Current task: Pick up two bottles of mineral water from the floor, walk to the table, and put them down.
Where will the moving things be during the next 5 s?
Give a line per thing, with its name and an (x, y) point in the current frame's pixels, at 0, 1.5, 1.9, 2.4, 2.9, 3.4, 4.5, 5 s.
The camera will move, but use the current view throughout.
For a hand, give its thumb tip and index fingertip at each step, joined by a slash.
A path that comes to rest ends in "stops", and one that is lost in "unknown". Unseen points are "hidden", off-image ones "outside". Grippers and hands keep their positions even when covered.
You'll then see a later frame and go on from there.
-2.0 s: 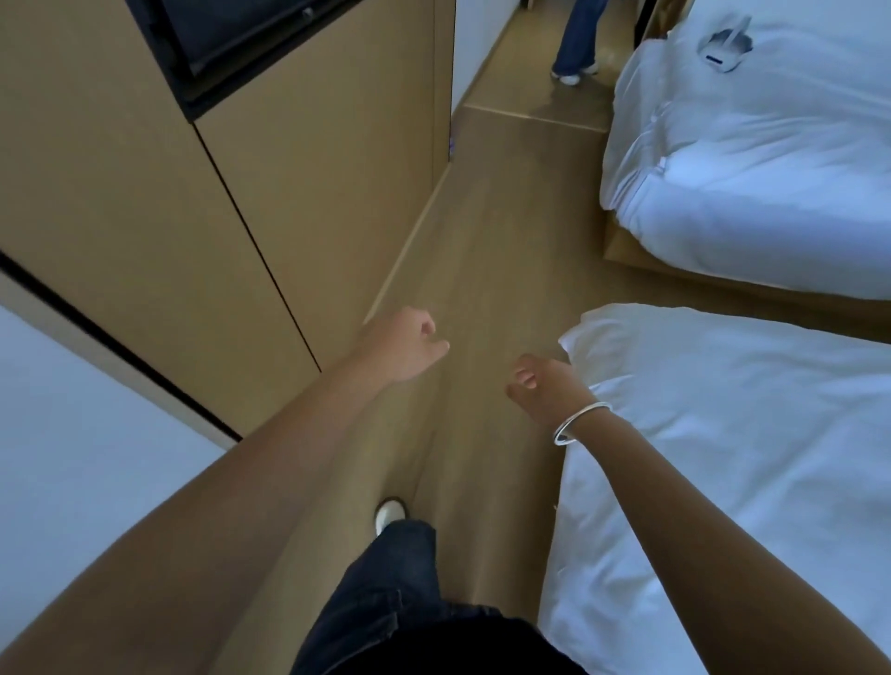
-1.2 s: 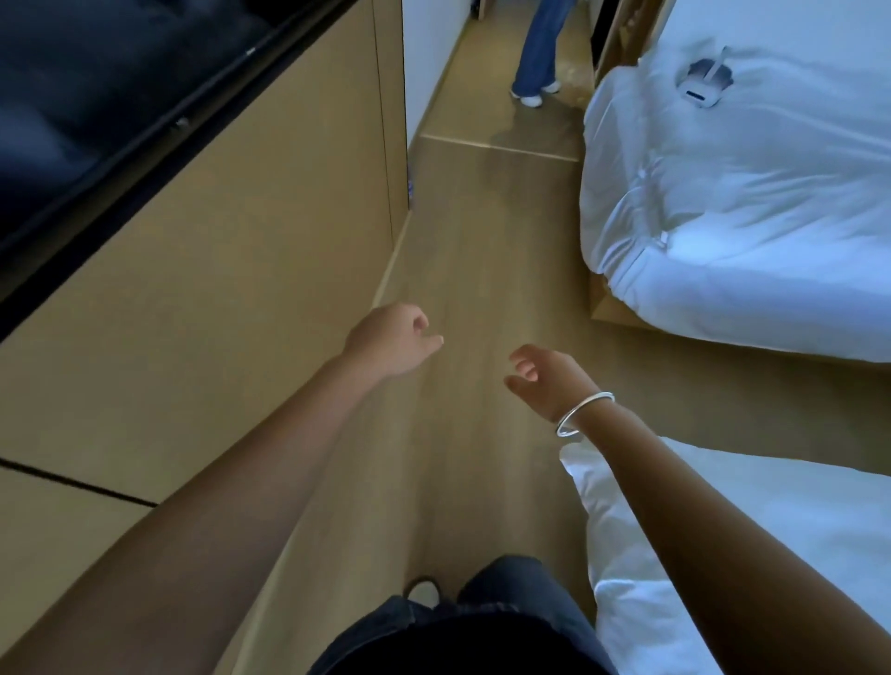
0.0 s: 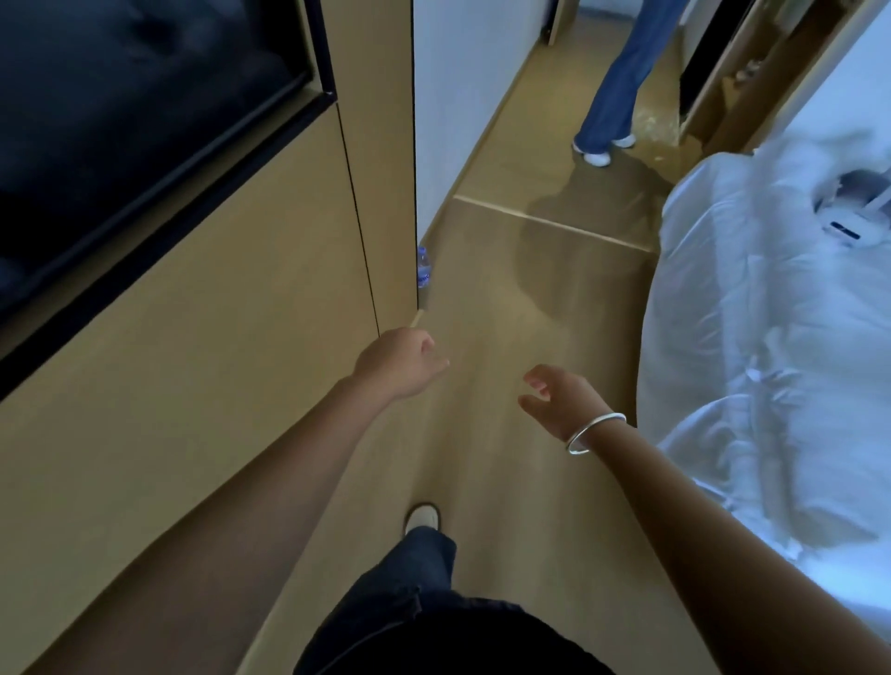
water bottle with purple cap: (423, 276) (423, 276) (423, 276) (423, 276) (401, 286) (412, 276) (492, 91) (571, 116)
water bottle with purple cap: (422, 256) (422, 256) (422, 256) (422, 256) (421, 265) (423, 262) (471, 101) (501, 121)
left hand: (446, 356)/(432, 353) (495, 156)/(483, 164) (468, 167)/(455, 174) (428, 241)/(411, 246) (408, 280)/(392, 290) (419, 272)/(405, 277) (487, 87)/(474, 97) (563, 90)/(549, 124)
right hand: (519, 395)/(522, 378) (531, 148)/(527, 149) (491, 153)/(488, 156) (448, 229)/(445, 230) (429, 272)/(417, 267) (423, 267)/(417, 262) (488, 92)/(467, 94) (540, 90)/(504, 91)

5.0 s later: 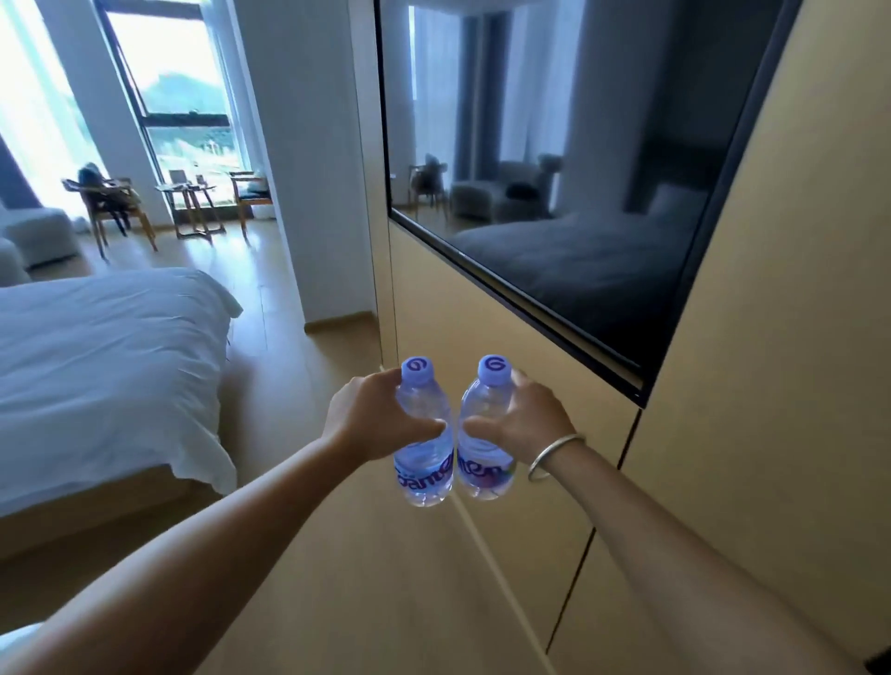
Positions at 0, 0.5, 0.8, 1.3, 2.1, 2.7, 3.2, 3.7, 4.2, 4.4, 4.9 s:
water bottle with purple cap: (422, 433) (329, 371) (338, 321) (332, 286) (265, 234) (249, 216) (237, 210) (216, 195) (219, 193) (222, 184) (222, 186)
water bottle with purple cap: (487, 430) (384, 366) (381, 319) (369, 284) (298, 242) (275, 219) (260, 215) (240, 200) (240, 196) (242, 189) (238, 189)
left hand: (440, 419)/(423, 396) (346, 349)/(334, 341) (353, 303)/(335, 294) (342, 272)/(327, 266) (273, 225)/(264, 222) (257, 209)/(246, 207) (243, 203)/(233, 202) (222, 191)/(214, 190) (225, 191)/(219, 190) (224, 181)/(219, 182) (225, 182)/(221, 184)
right hand: (464, 418)/(483, 396) (363, 352)/(377, 339) (363, 306)/(373, 297) (353, 276)/(361, 265) (285, 232)/(294, 228) (264, 210)/(270, 208) (249, 208)/(254, 206) (230, 193)/(236, 192) (232, 190)/(236, 189) stops

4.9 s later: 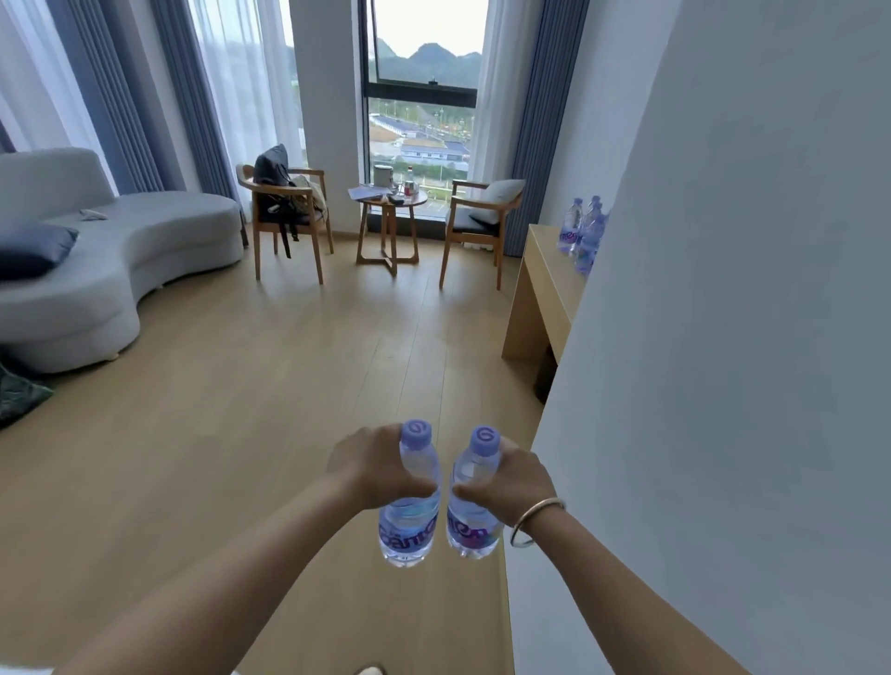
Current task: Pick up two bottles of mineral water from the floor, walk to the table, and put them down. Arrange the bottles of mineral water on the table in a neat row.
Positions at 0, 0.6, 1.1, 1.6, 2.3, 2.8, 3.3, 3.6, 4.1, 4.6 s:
water bottle with purple cap: (411, 495) (428, 330) (469, 266) (493, 249) (539, 222) (565, 225) stops
water bottle with purple cap: (476, 493) (467, 345) (501, 280) (525, 263) (566, 237) (591, 236) (585, 225) stops
left hand: (428, 471)/(407, 460) (439, 325)/(427, 317) (477, 260)/(468, 258) (499, 245)/(493, 244) (543, 222)/(542, 218) (569, 223)/(574, 221) (557, 221)/(571, 221) (548, 210)/(557, 211) (555, 207)/(563, 208) (575, 213)/(585, 215)
right hand: (456, 473)/(475, 467) (452, 328)/(468, 325) (491, 266)/(503, 266) (518, 250)/(525, 253) (560, 227)/(572, 228) (582, 226)/(594, 227) (586, 212)/(600, 213) (580, 181)/(592, 182) (572, 190)/(582, 194) (590, 216)/(605, 221)

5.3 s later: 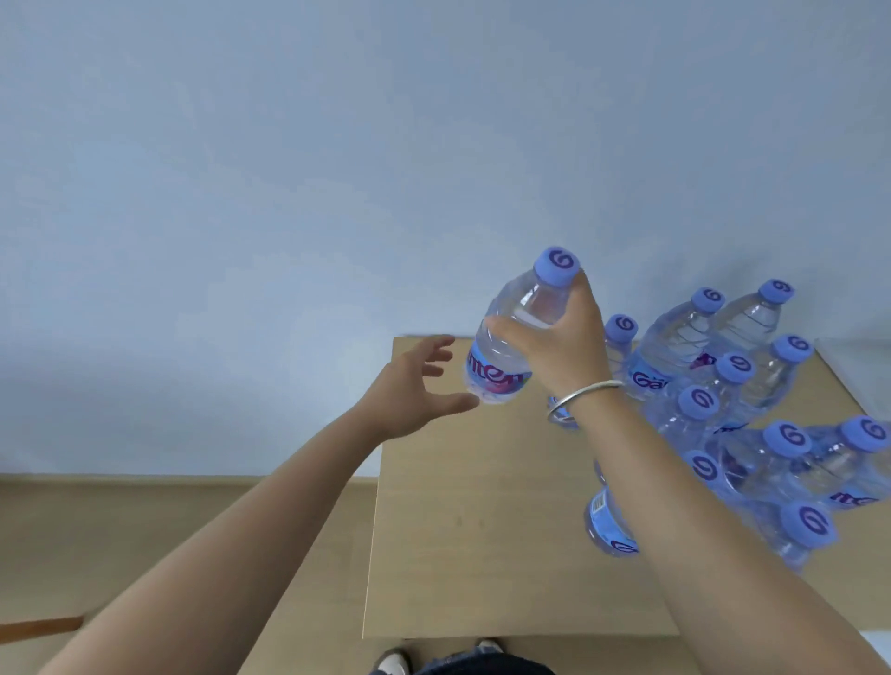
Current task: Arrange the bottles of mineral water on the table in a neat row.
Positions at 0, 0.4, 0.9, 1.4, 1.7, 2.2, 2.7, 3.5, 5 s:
water bottle with purple cap: (518, 327) (480, 235) (460, 253) (430, 309) (420, 315) (411, 307) (412, 301) stops
water bottle with purple cap: (599, 365) (599, 365) (599, 365) (599, 365) (599, 365) (599, 365) (599, 365) (592, 366) (435, 328)
left hand: (476, 398)/(453, 337) (483, 388)/(485, 347) (490, 370)/(463, 323) (453, 384)/(425, 356) (438, 377)/(419, 353) (428, 357)/(412, 340) (427, 353)/(409, 339) (495, 443)/(462, 392) (443, 424)/(439, 382)
right hand: (492, 313)/(531, 278) (465, 210)/(460, 161) (418, 231)/(446, 165) (399, 314)/(427, 272) (397, 320)/(421, 287) (394, 316)/(415, 286) (397, 314)/(427, 279) (578, 349)/(646, 330) (428, 317)/(447, 287)

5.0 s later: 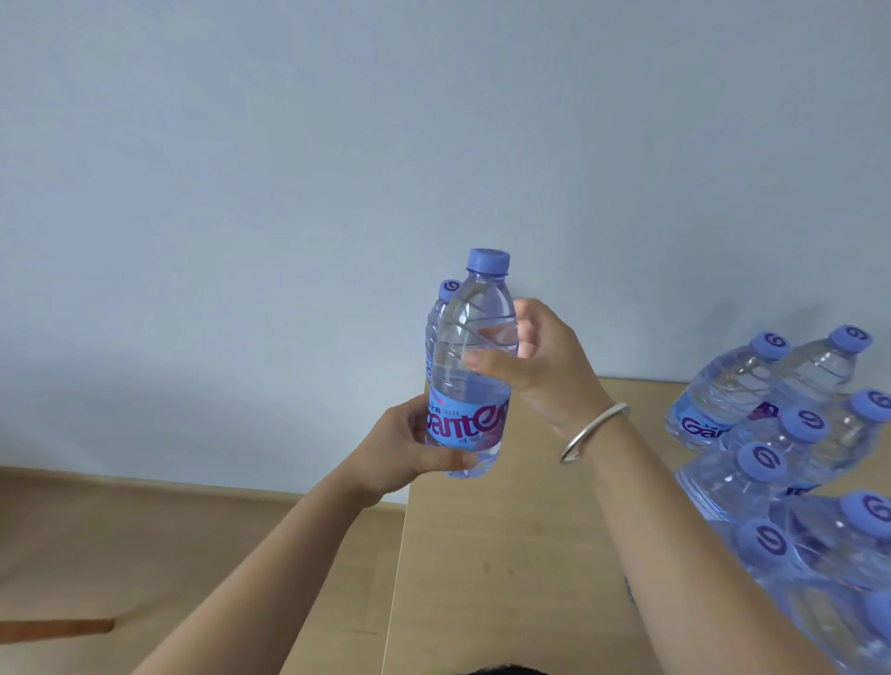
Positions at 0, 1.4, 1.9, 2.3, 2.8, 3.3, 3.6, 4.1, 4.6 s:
water bottle with purple cap: (472, 365) (443, 370) stops
water bottle with purple cap: (731, 553) (731, 553) (731, 553) (731, 553) (720, 582) (649, 509) (587, 433) (505, 411) (443, 437)
left hand: (476, 465)/(473, 420) (459, 429)/(441, 395) (454, 475)/(416, 424) (559, 531)/(541, 463) (647, 600)/(635, 514) (619, 606)/(605, 508) (568, 568)/(582, 502) (524, 529)/(486, 453) (469, 519)/(441, 472)
right hand: (465, 355)/(486, 323) (437, 388)/(448, 343) (484, 427)/(507, 386) (649, 418)/(666, 394) (703, 548)/(746, 542) (635, 430)/(718, 453) (608, 455)/(584, 339) (476, 394)/(521, 342) (420, 448)/(435, 399)

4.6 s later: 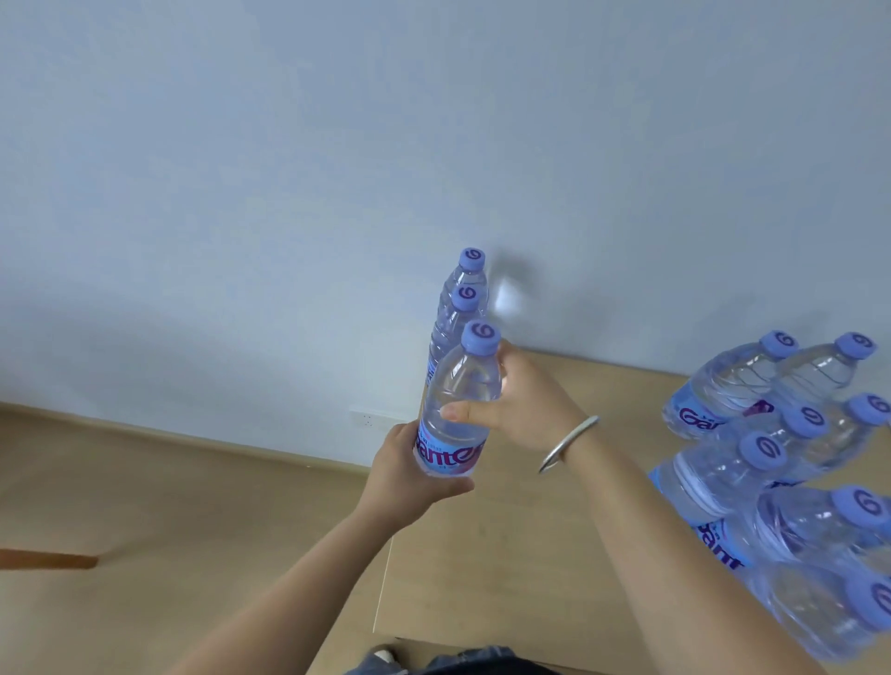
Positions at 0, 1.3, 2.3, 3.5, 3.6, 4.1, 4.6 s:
water bottle with purple cap: (714, 476) (714, 476) (711, 486) (606, 377) (594, 373) (554, 349) (524, 321)
left hand: (473, 483)/(449, 437) (442, 469)/(421, 418) (549, 518)/(532, 463) (585, 483)/(571, 438) (570, 474)/(553, 428) (543, 434)/(523, 403) (540, 402)/(524, 383)
right hand: (437, 408)/(454, 363) (459, 402)/(485, 350) (713, 427)/(745, 432) (585, 370)/(613, 302) (578, 371)/(597, 314) (542, 352)/(562, 312) (524, 331)/(531, 292)

